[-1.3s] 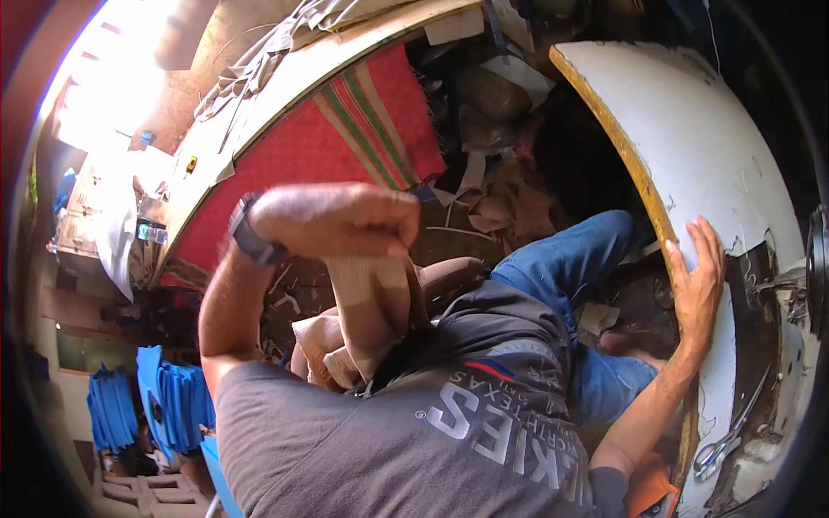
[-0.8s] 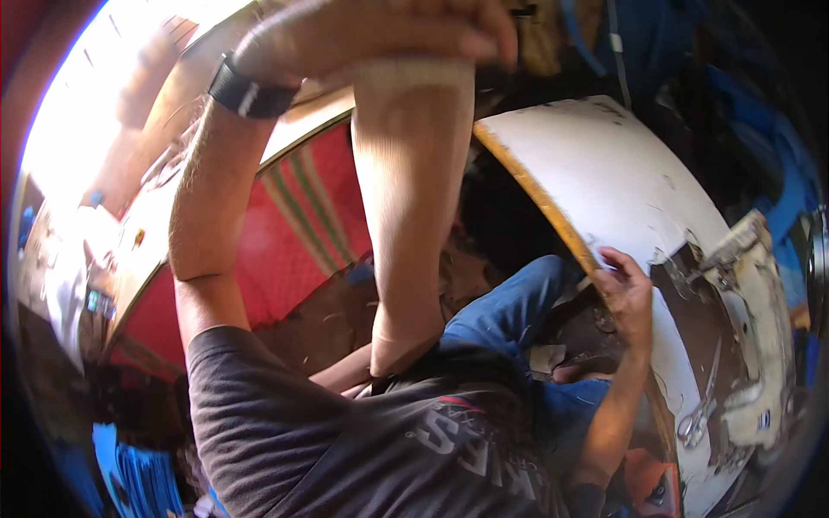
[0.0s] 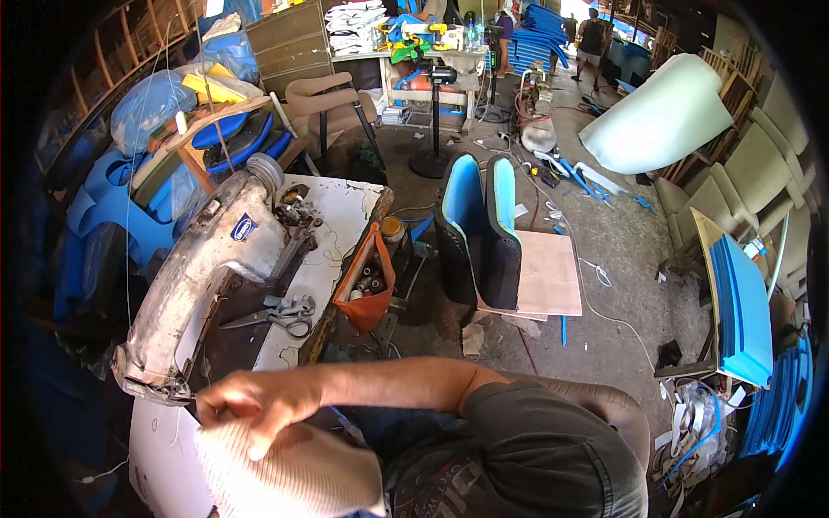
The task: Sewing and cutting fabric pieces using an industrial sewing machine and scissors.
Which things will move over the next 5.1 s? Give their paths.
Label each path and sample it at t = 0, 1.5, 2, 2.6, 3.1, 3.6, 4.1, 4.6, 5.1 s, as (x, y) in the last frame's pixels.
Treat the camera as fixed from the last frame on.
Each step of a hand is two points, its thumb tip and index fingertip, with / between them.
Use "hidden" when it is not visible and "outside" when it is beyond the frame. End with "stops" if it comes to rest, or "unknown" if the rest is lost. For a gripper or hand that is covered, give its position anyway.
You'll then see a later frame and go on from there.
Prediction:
wide beige woven fabric panel: (295, 473) (319, 468) (342, 459) (135, 509) (211, 489) (229, 501) (203, 496) stops
left hand: outside/(222, 505) (262, 512)/(266, 513) outside outside outside/(195, 517) outside (424, 491)/(422, 490) (401, 514)/(396, 511) unknown
right hand: (258, 464)/(216, 442) (296, 494)/(223, 475) outside/(250, 517) unknown

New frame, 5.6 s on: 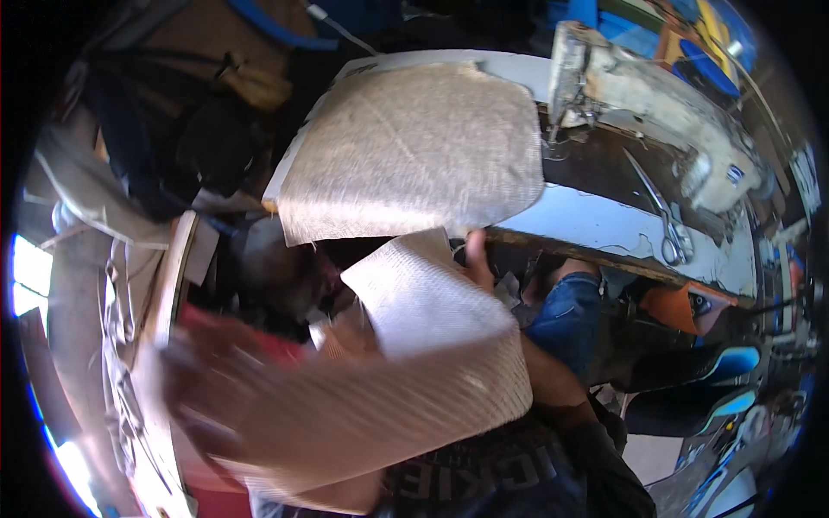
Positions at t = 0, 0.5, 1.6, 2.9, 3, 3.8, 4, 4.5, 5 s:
wide beige woven fabric panel: (414, 149) (414, 149) (414, 149) (414, 149) (414, 149) (425, 136) (427, 130) (437, 119) (442, 113)
long beige woven fabric strip: (414, 369) (452, 342) (479, 265) (479, 249) (477, 263) (480, 259) (485, 251) (500, 233) (499, 233)
left hand: (264, 459)/(317, 444) (393, 275)/(437, 287) (450, 147)/(441, 133) (504, 164)/(494, 159) (504, 166)/(494, 161) (511, 186)/(527, 180) (513, 184)/(531, 178) (531, 149)/(540, 141) (532, 145)/(539, 138)
right hand: (432, 268)/(402, 273) (495, 382)/(460, 345) (492, 328)/(492, 326) (495, 277)/(493, 276) (503, 278)/(495, 274) (503, 301)/(497, 285) (516, 301)/(522, 269) (534, 273)/(526, 256) (532, 270)/(525, 254)

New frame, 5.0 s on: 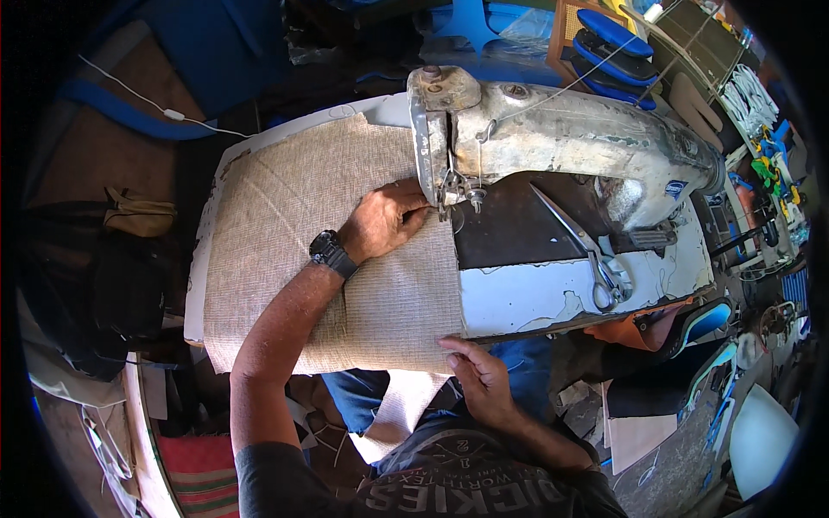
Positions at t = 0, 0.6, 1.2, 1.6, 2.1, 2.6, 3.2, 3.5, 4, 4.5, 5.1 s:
wide beige woven fabric panel: (311, 220) (289, 252) (291, 258) (300, 252) (298, 256) (298, 256) (303, 246) (307, 238) (304, 232) stops
long beige woven fabric strip: (408, 330) (411, 327) (414, 329) (414, 326) (413, 322) (400, 325) (402, 319) (410, 310) (408, 305) (405, 305) (402, 301)
left hand: (423, 214)/(430, 202) (415, 238)/(419, 224) (440, 247)/(441, 236) (440, 248)/(441, 238) (375, 217)/(362, 224) (420, 363)/(441, 362) (326, 311)/(334, 300) (374, 312)/(384, 281) (377, 321)/(389, 295) (372, 311)/(386, 281) (381, 298)/(396, 273)
right hand: (451, 359)/(441, 343) (455, 220)/(459, 210) (665, 143)/(675, 169) (709, 129)/(708, 142) (659, 286)/(645, 292) (435, 413)/(430, 402) (459, 316)/(442, 301) (464, 321)/(449, 305) (456, 324)/(449, 309) (453, 321)/(446, 302) (449, 327)/(441, 297)

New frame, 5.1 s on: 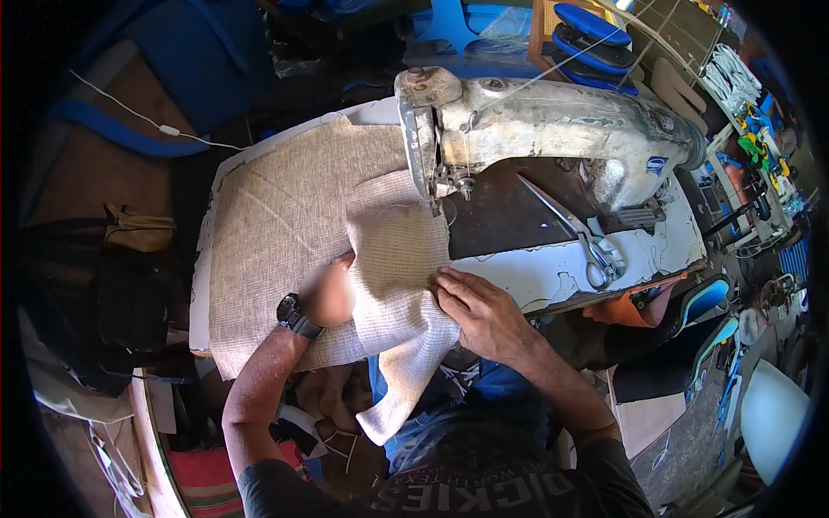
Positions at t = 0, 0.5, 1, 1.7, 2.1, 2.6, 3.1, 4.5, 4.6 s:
wide beige woven fabric panel: (301, 233) (300, 239) (297, 238) (297, 243) (295, 254) (291, 258) (296, 264) (297, 285) (294, 282)
long beige woven fabric strip: (402, 295) (402, 286) (401, 281) (400, 267) (401, 256) (402, 259) (409, 257) (392, 286) (390, 284)
left hand: (382, 295)/(394, 270) (388, 291)/(400, 259) (396, 284)/(403, 256) (403, 296)/(406, 267) (424, 298)/(422, 266) (410, 299)/(412, 269) (403, 276)/(413, 250) (421, 362)/(428, 364) (412, 360)/(430, 360)
right hand: (449, 317)/(439, 289) (450, 299)/(438, 274) (446, 315)/(435, 289) (434, 317)/(426, 288) (432, 299)/(430, 270) (431, 303)/(431, 275) (443, 292)/(436, 265) (464, 305)/(449, 279) (455, 300)/(441, 281)

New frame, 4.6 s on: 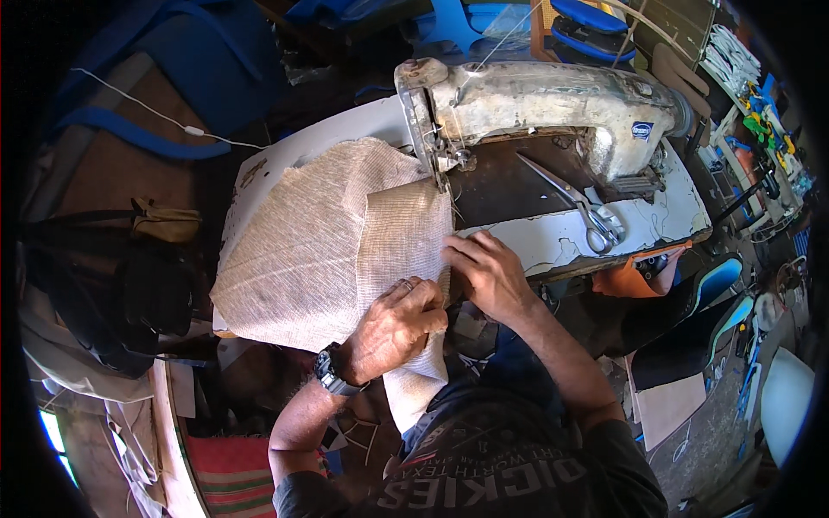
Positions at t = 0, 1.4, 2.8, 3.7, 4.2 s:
wide beige woven fabric panel: (313, 249) (321, 231) (317, 226) stops
left hand: (423, 325)/(440, 323) (337, 268)/(331, 251) (334, 253)/(329, 233) (302, 267)/(293, 251) (303, 265)/(295, 249)
right hand: (464, 271)/(449, 252) (458, 247)/(449, 229) (466, 231)/(460, 221) (552, 174)/(555, 170) (688, 99)/(687, 95)

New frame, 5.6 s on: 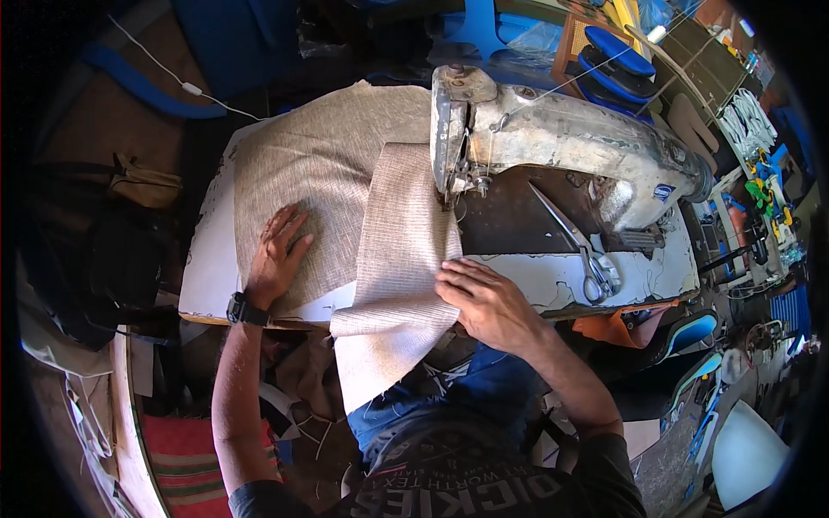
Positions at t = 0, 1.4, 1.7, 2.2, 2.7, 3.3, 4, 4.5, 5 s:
wide beige woven fabric panel: (321, 188) (327, 183) (326, 180) (327, 179) (322, 178) (322, 177) (324, 167) (296, 268) (307, 270)
long beige woven fabric strip: (402, 272) (397, 289) (397, 287) (395, 281) (399, 278) (396, 281) (388, 267) (446, 320) (486, 317)
left hand: (307, 239)/(302, 214) (427, 255)/(437, 238) (427, 249)/(437, 233) (423, 236)/(435, 220) (428, 231)/(437, 219) (425, 229)/(434, 217) (319, 179)/(322, 163) (321, 357)/(302, 345) (391, 232)/(376, 236)
right hand: (451, 305)/(439, 285) (449, 313)/(434, 288) (448, 308)/(434, 284) (446, 293)/(432, 269) (642, 188)/(645, 201) (725, 150)/(714, 156) (427, 377)/(437, 344) (512, 376)/(486, 369) (570, 324)/(547, 314)

